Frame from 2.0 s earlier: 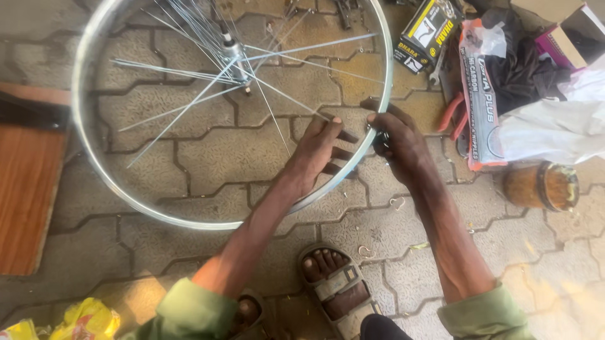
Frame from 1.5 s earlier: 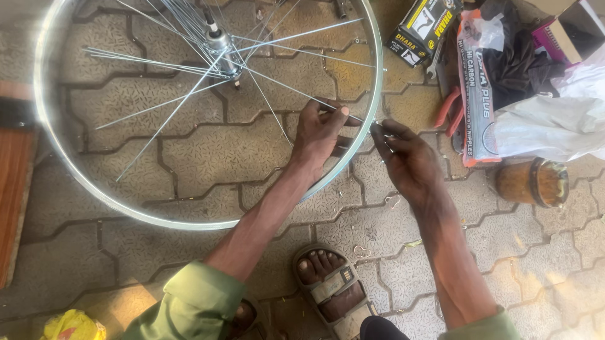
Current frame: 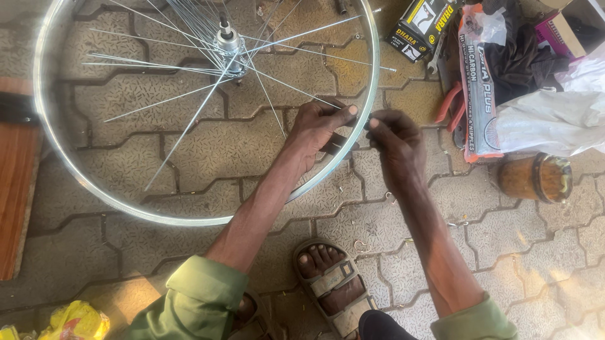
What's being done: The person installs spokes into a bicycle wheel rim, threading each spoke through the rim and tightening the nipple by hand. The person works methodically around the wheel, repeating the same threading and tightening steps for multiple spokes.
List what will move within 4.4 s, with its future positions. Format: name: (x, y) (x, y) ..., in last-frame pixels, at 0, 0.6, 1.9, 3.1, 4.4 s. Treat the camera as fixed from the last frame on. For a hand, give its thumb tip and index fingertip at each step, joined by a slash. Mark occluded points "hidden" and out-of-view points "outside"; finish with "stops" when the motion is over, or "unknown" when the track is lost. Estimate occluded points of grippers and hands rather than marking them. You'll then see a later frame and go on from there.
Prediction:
handful of small metal spoke nipples: (375, 140) (381, 131) (379, 127) (386, 152) (380, 145)
left hand: (356, 113)/(351, 119) (355, 114)/(348, 119) (331, 132)/(331, 138) (362, 114)/(358, 120) (359, 116)/(354, 121)
right hand: (374, 120)/(373, 120) (399, 104)/(373, 115) (380, 94)/(365, 101) (384, 133)/(383, 132) (395, 110)/(374, 119)

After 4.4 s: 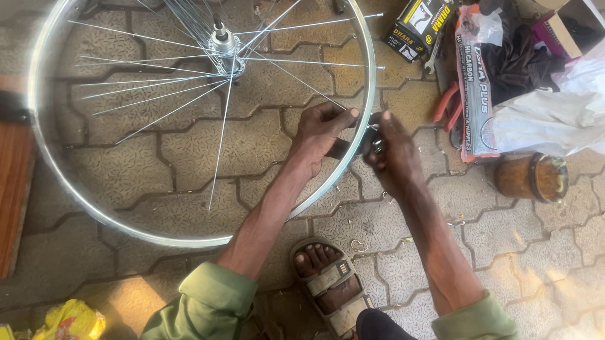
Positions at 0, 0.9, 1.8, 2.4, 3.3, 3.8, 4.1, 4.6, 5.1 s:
handful of small metal spoke nipples: (377, 144) (352, 171) (363, 158) (375, 135) (372, 141) (385, 146) (394, 154) (391, 152) (381, 143)
left hand: (357, 116)/(352, 120) (356, 108)/(350, 120) (219, 36)/(213, 31) (240, 74)/(248, 79) (334, 117)/(339, 129) (349, 108)/(346, 114) (348, 105)/(348, 112) (353, 111)/(347, 115) (359, 111)/(350, 112)
right hand: (392, 110)/(371, 118) (363, 138)/(343, 143) (354, 140)/(350, 122) (366, 109)/(364, 94) (370, 111)/(361, 102) (394, 139)/(386, 128) (401, 134)/(390, 130) (397, 132)/(393, 130) (381, 126)/(383, 119)

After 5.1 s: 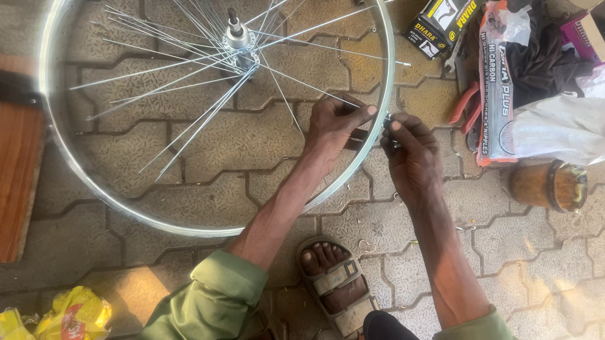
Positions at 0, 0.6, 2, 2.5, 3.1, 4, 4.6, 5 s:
left hand: (373, 109)/(363, 110) (371, 112)/(359, 113) (355, 105)/(353, 118) (322, 111)/(289, 87) (359, 111)/(359, 122) (374, 112)/(365, 117) stops
right hand: (395, 126)/(398, 119) (398, 105)/(383, 116) (385, 114)/(382, 111) (385, 96)/(372, 113) (406, 125)/(394, 119) (390, 132)/(390, 127) (391, 115)/(389, 115) (414, 103)/(389, 117)

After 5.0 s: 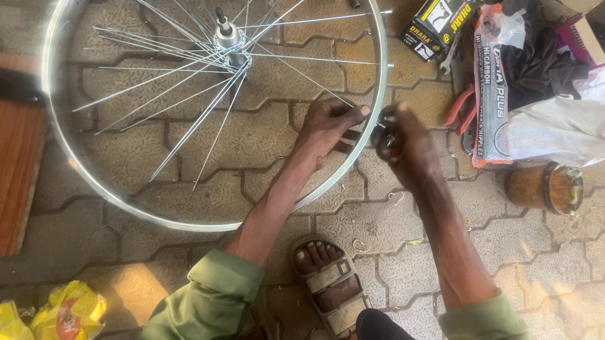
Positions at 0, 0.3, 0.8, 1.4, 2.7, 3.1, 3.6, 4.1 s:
silver spoked bicycle wheel: (230, 46) (228, 47) (229, 45) (238, 47) (241, 47) stops
left hand: (367, 113)/(360, 116) (366, 115)/(358, 118) (366, 111)/(359, 120) (270, 94)/(234, 57) (225, 32)/(219, 31) (226, 71)/(218, 58) (279, 80)/(275, 86) (240, 85)/(248, 83)
right hand: (408, 104)/(384, 118) (396, 109)/(378, 120) (392, 115)/(376, 122) (356, 139)/(353, 133) (374, 126)/(366, 121) (378, 124)/(371, 127) (388, 100)/(374, 102) (387, 107)/(375, 102)

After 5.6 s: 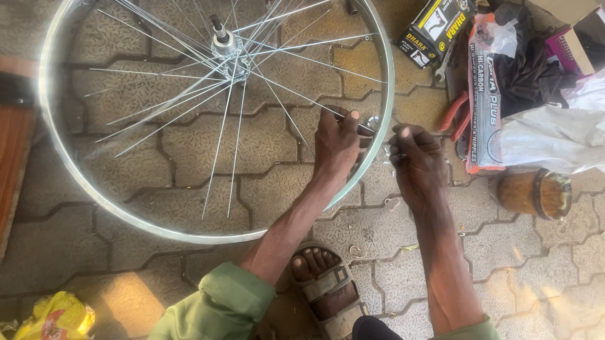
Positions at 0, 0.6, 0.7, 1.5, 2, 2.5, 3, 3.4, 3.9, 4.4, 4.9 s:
left hand: (352, 112)/(347, 122) (353, 111)/(349, 119) (353, 112)/(348, 120) (354, 112)/(348, 116) (370, 122)/(368, 114) (371, 118)/(372, 96) (371, 119)/(374, 92) (370, 118)/(376, 90) (320, 115)/(300, 101) (360, 127)/(358, 127) (353, 129)/(346, 127)
right hand: (404, 131)/(401, 129) (382, 140)/(387, 138) (383, 143)/(388, 142) (381, 137)/(386, 128) (377, 134)/(378, 131) (373, 136)/(378, 130) (377, 135)/(378, 133) (376, 135)/(377, 133) (379, 137)/(380, 131) (395, 126)/(389, 129) (379, 147)/(385, 141)

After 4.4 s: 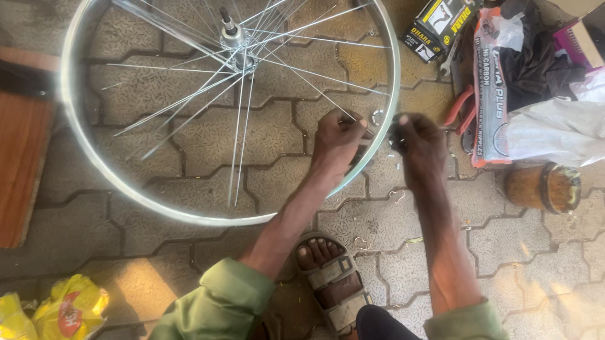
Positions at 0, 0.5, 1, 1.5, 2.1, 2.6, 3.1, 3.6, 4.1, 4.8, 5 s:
left hand: (365, 121)/(363, 121) (358, 123)/(351, 121) (355, 125)/(349, 121) (353, 123)/(339, 110) (371, 128)/(375, 114) (358, 134)/(364, 121) (365, 129)/(365, 116) (365, 127)/(363, 115) (372, 135)/(377, 109) (371, 128)/(377, 96) (373, 125)/(377, 91)
right hand: (400, 120)/(394, 123) (383, 140)/(389, 134) (378, 146)/(388, 140) (376, 145)/(379, 139) (374, 142)/(376, 137) (389, 145)/(385, 141) (378, 149)/(386, 146) (374, 144)/(379, 140) stops

